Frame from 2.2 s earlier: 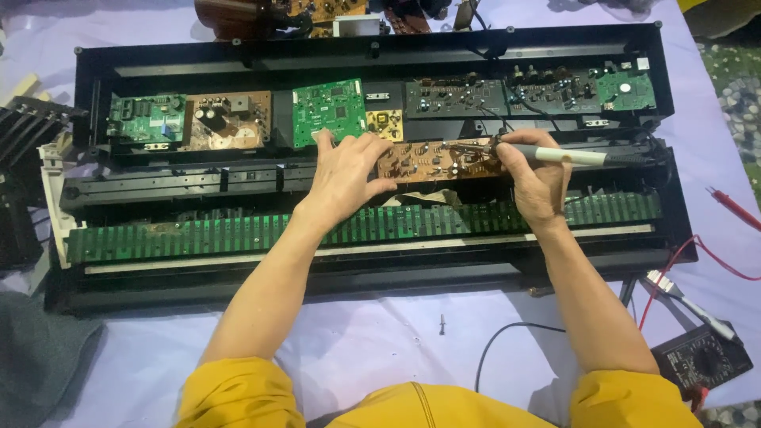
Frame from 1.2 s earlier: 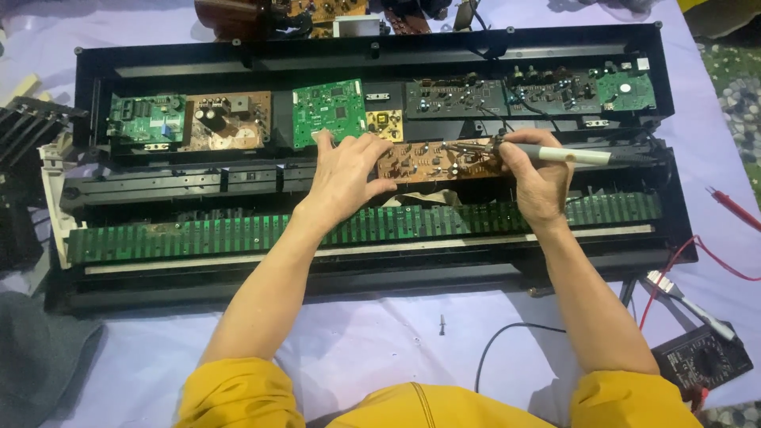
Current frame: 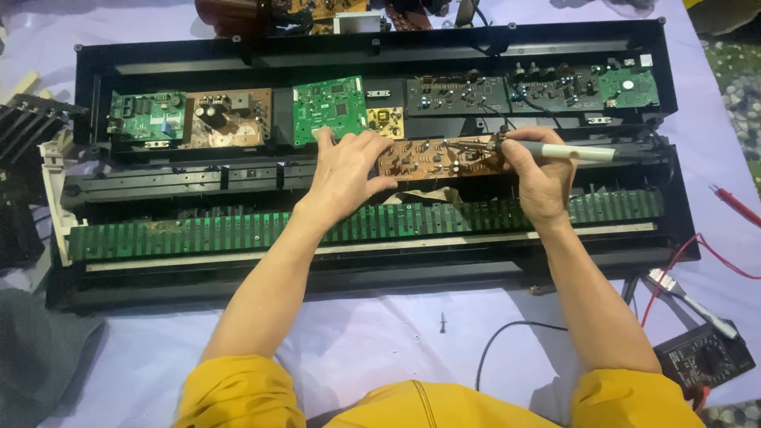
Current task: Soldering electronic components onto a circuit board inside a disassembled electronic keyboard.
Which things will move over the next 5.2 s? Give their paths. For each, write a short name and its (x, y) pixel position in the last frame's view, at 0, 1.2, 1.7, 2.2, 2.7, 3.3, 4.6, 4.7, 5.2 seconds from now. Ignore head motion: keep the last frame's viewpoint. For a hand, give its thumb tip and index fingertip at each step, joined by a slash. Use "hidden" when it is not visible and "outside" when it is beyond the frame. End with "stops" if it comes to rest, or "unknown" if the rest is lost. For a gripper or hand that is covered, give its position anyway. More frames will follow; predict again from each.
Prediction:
white and grey soldering iron: (554, 151) (518, 162) (516, 166) (513, 168) stops
right hand: (499, 141)/(505, 138) (463, 163)/(471, 146) (464, 164)/(468, 149) (461, 165)/(464, 150) stops

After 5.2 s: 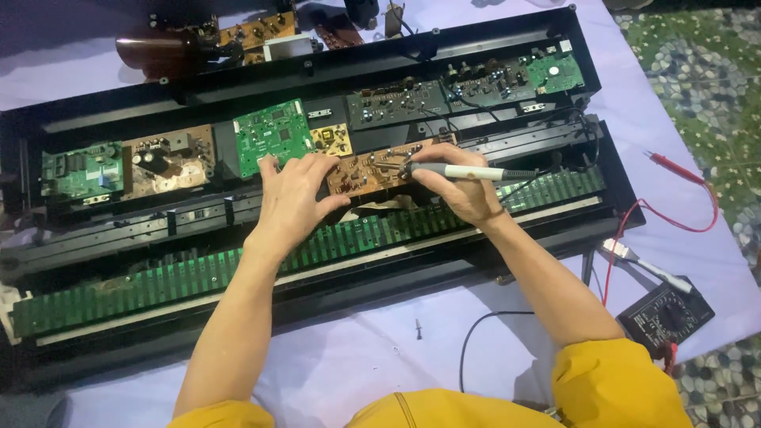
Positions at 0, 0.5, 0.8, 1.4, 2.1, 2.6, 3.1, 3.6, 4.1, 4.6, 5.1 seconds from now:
white and grey soldering iron: (457, 171) (458, 171) (455, 172) (461, 169) (465, 169) (483, 161) stops
right hand: (411, 172)/(411, 159) (412, 172)/(412, 158) (410, 173)/(410, 158) (413, 172)/(415, 158) (413, 168)/(416, 157) (438, 159)/(440, 154) stops

